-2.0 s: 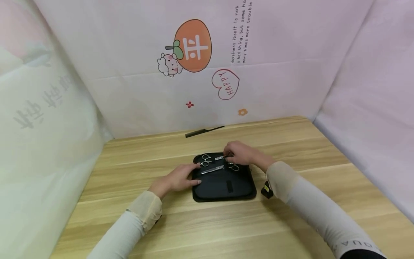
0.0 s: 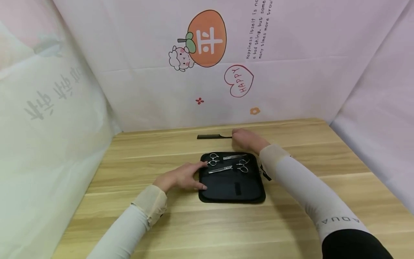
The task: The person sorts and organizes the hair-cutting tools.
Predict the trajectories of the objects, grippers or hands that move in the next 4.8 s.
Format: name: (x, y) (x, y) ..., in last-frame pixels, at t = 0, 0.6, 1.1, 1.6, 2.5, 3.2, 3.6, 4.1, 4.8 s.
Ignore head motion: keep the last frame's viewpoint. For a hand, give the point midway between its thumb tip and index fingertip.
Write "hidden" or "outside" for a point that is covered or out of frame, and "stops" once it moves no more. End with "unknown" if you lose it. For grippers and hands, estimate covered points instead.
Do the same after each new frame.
black tail comb: (219, 137) (227, 144) (231, 145) (231, 150) (230, 170) (224, 180) (222, 181) (217, 181) (214, 190)
right hand: (239, 141) (244, 144) (251, 149) (255, 156) (260, 174) (248, 182) (246, 184) (259, 178) (258, 179)

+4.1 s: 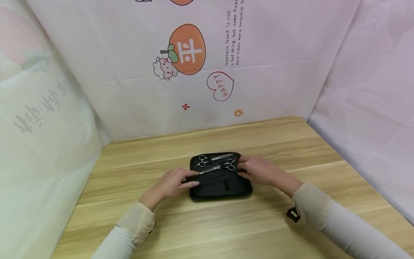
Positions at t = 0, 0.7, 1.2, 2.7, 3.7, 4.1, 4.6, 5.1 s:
black tail comb: (203, 179) (202, 186) (211, 186) (218, 185) (220, 187) (221, 184) (221, 186) (223, 183)
left hand: (203, 179) (200, 188) (208, 187) (208, 186) (210, 189) (209, 186) (208, 188) (203, 176)

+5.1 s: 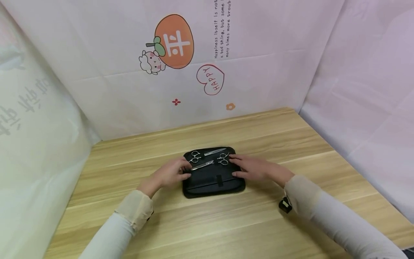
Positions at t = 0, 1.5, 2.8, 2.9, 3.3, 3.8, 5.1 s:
left hand: (196, 173) (191, 150) (189, 147) (189, 147) (189, 150) (189, 155) (191, 179)
right hand: (235, 166) (234, 145) (235, 140) (235, 140) (236, 142) (238, 148) (247, 172)

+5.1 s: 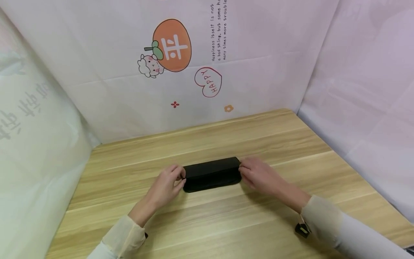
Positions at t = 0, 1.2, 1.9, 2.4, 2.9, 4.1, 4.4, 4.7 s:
left hand: (190, 180) (194, 188) (208, 181) stops
right hand: (245, 173) (251, 188) (242, 159) (241, 161) (244, 163) (247, 166) (250, 169) (251, 173)

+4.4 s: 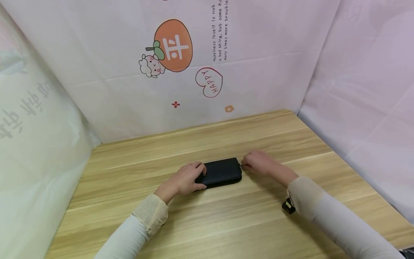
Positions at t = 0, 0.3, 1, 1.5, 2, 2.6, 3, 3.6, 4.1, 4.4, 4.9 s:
left hand: (210, 181) (210, 182) (209, 182) (209, 182) (209, 181) (208, 181) (209, 181) (216, 184) (221, 191) (222, 192) (218, 186)
right hand: (250, 169) (252, 173) (251, 183) (242, 187) (234, 189) (225, 191) (224, 190) (224, 190) (222, 191) (222, 177) (218, 174)

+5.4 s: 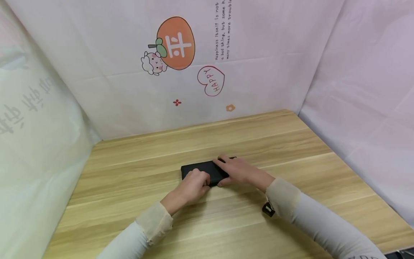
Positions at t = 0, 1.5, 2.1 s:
left hand: (213, 188) (181, 172) (182, 175)

